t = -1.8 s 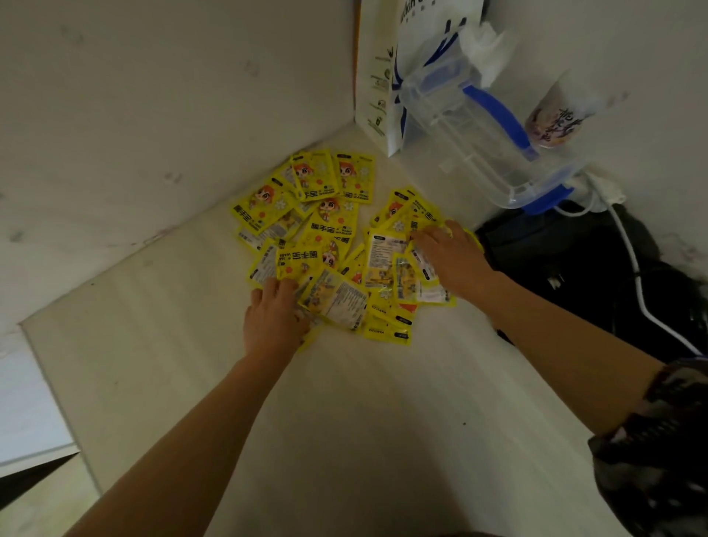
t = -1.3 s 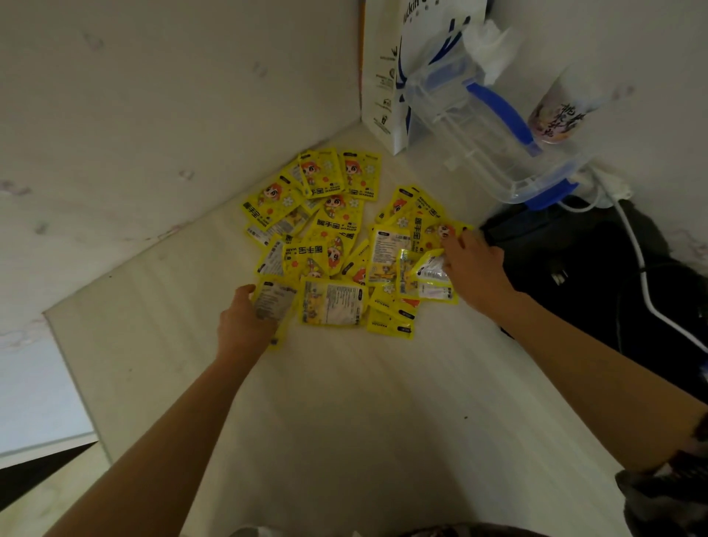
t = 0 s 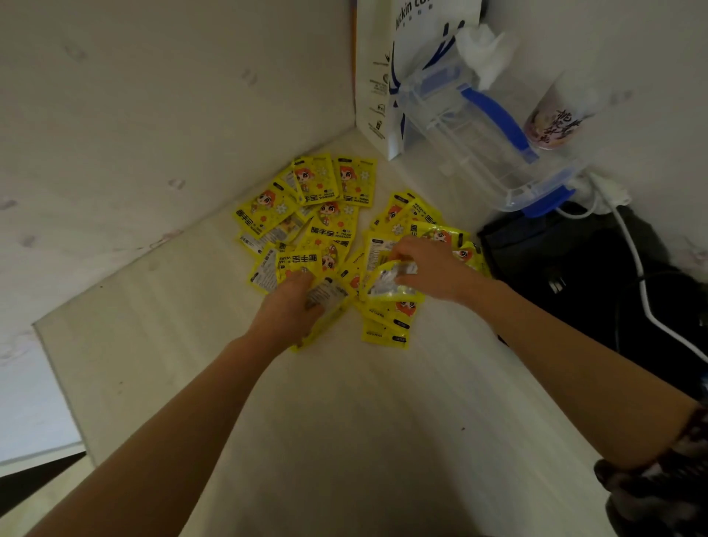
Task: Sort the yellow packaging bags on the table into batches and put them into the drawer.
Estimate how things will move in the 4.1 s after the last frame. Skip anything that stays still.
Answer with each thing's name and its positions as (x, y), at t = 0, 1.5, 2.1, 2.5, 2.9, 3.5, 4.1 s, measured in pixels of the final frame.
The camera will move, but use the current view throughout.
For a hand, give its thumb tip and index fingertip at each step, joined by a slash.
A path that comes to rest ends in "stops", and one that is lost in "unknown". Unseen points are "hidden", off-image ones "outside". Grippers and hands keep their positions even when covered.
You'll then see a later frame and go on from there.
bunch of yellow packets: (321, 301) (302, 295) (312, 343) (322, 393) (299, 467) outside outside
bunch of yellow packets: (389, 282) (448, 282) (460, 307) (435, 398) (393, 528) outside outside
left hand: (320, 303)/(311, 280) (309, 294)/(291, 286) (314, 339)/(302, 324) (323, 390)/(315, 374) (301, 466)/(302, 446) outside outside
right hand: (395, 276)/(392, 263) (458, 266)/(441, 247) (463, 293)/(469, 275) (443, 389)/(453, 377) (410, 524)/(422, 514) outside outside

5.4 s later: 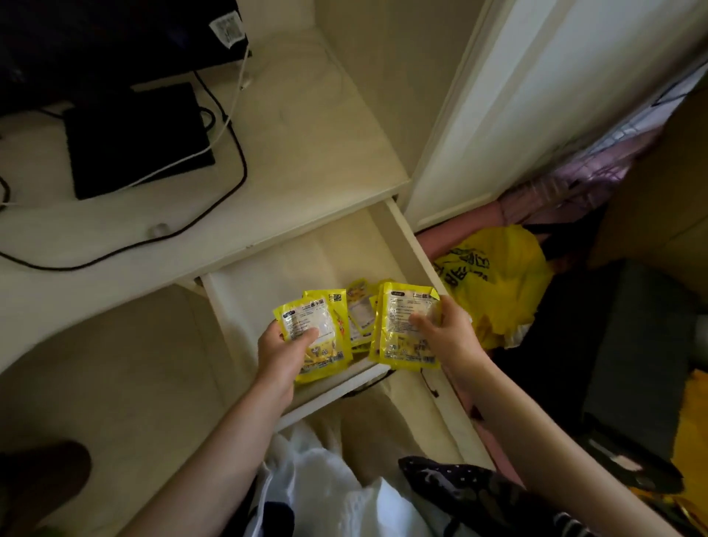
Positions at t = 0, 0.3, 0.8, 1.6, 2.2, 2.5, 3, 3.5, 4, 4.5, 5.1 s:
bunch of yellow packets: (315, 335) (325, 327) (321, 293) (326, 284) (326, 284) (326, 284) (326, 284) (326, 284) hidden hidden hidden
bunch of yellow packets: (405, 324) (409, 299) (372, 270) (369, 266) (369, 265) (369, 265) (369, 265) (369, 265) hidden hidden hidden
left hand: (319, 331)/(309, 320) (332, 322)/(321, 317) (330, 282)/(316, 285) (300, 301)/(293, 295) (293, 347)/(291, 336) (279, 403)/(275, 389) outside outside outside outside outside
right hand: (414, 310)/(418, 302) (413, 287)/(414, 278) (374, 261)/(370, 259) (380, 273)/(381, 269) (363, 297)/(354, 280) (323, 347)/(309, 333) (221, 504)/(205, 483) outside outside outside outside

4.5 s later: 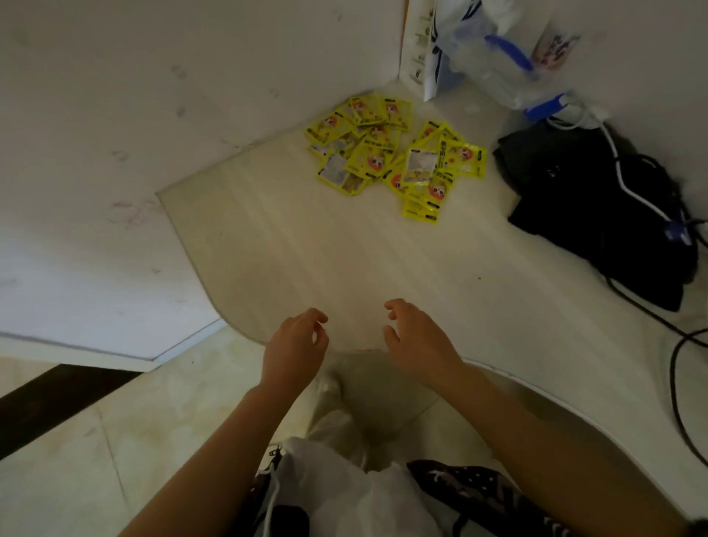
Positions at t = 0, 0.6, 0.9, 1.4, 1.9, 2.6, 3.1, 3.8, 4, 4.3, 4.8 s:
bunch of yellow packets: (371, 159) (371, 159) (371, 159) (374, 159) (372, 163) (345, 160) (340, 181) (335, 176) (331, 175) (352, 148) (369, 127)
bunch of yellow packets: (420, 167) (420, 167) (420, 167) (419, 167) (418, 167) (454, 151) (452, 166) (456, 158) (459, 151) (457, 169) (438, 192)
left hand: (321, 325)/(326, 316) (324, 221)/(330, 217) (347, 184)/(349, 184) (374, 153)/(357, 141) (372, 163)/(352, 135) (341, 160)/(340, 150) (337, 171)/(359, 164) (329, 168)/(347, 153) (328, 170)/(336, 148) (353, 153)/(358, 136) (378, 128)/(366, 129)
right hand: (386, 320)/(385, 299) (393, 233)/(397, 222) (413, 188)/(418, 182) (415, 160)/(443, 159) (407, 171)/(429, 158) (455, 155)/(458, 146) (460, 166)/(455, 159) (459, 157)/(460, 150) (463, 149)/(467, 142) (455, 167)/(467, 155) (438, 188)/(444, 188)

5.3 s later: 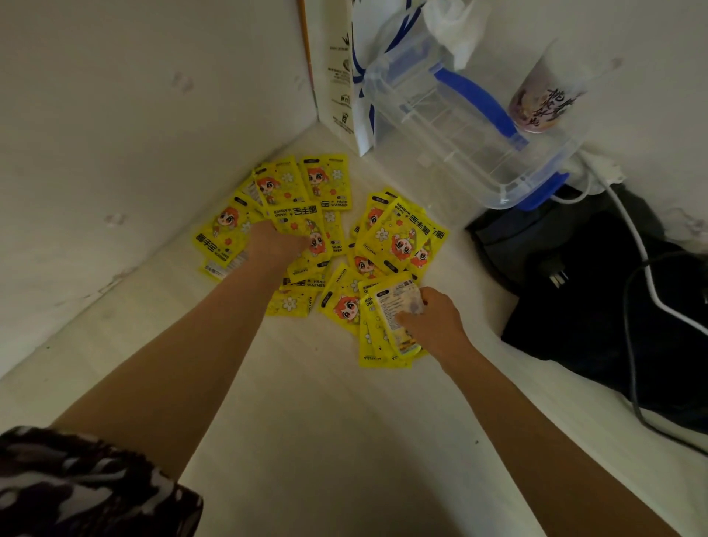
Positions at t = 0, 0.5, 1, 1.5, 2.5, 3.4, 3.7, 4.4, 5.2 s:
bunch of yellow packets: (301, 234) (308, 240) (278, 321) (288, 437) outside outside outside outside outside
bunch of yellow packets: (399, 314) (408, 314) (426, 328) (416, 475) outside outside outside outside outside
left hand: (313, 235)/(296, 234) (321, 245)/(301, 237) (283, 330)/(280, 313) (282, 459)/(286, 435) outside outside outside outside outside
right hand: (399, 313)/(406, 304) (410, 306)/(420, 297) (439, 329)/(445, 320) (430, 476)/(445, 459) outside outside outside outside outside

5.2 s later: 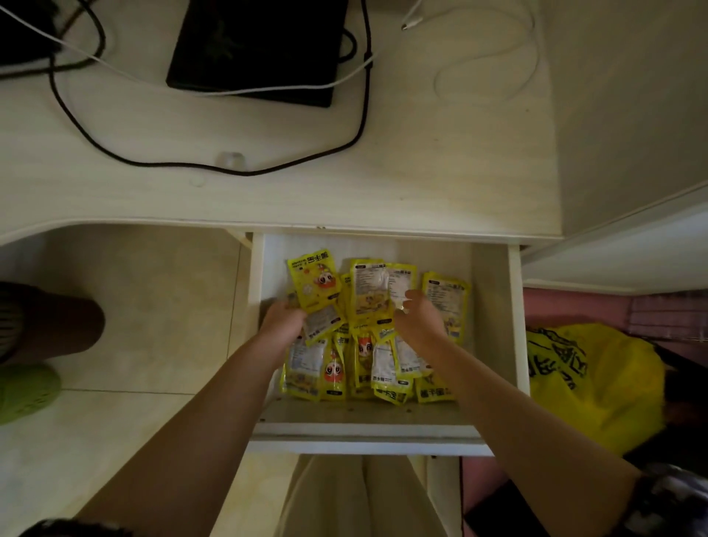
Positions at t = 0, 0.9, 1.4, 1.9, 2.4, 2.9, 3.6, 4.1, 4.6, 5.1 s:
left hand: (305, 317)/(311, 312) (194, 438)/(198, 417) outside outside outside outside outside outside outside outside
right hand: (401, 310)/(409, 288) (297, 377)/(294, 347) (17, 468)/(35, 435) outside outside outside outside outside outside outside

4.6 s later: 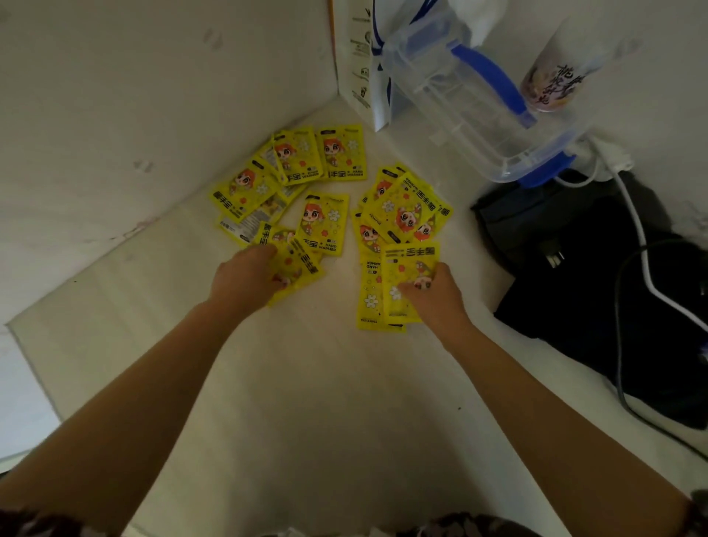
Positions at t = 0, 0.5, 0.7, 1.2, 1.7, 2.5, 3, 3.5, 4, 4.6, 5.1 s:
bunch of yellow packets: (290, 266) (295, 258) (288, 278) (283, 278) (315, 219) (320, 270) (330, 365) (349, 509) outside outside outside
bunch of yellow packets: (408, 283) (377, 289) (372, 294) (382, 286) (409, 216) (392, 263) (407, 375) outside outside outside outside
left hand: (284, 281)/(271, 254) (282, 271)/(273, 242) (279, 295)/(266, 265) (288, 292)/(279, 279) (322, 222)/(295, 223) (336, 276)/(321, 264) (344, 378)/(337, 357) outside/(358, 502) outside outside outside
right hand: (400, 283)/(419, 275) (382, 302)/(404, 281) (375, 307)/(404, 269) (378, 289)/(393, 286) (400, 213)/(415, 215) (384, 259)/(405, 251) (400, 378)/(410, 369) outside outside outside outside

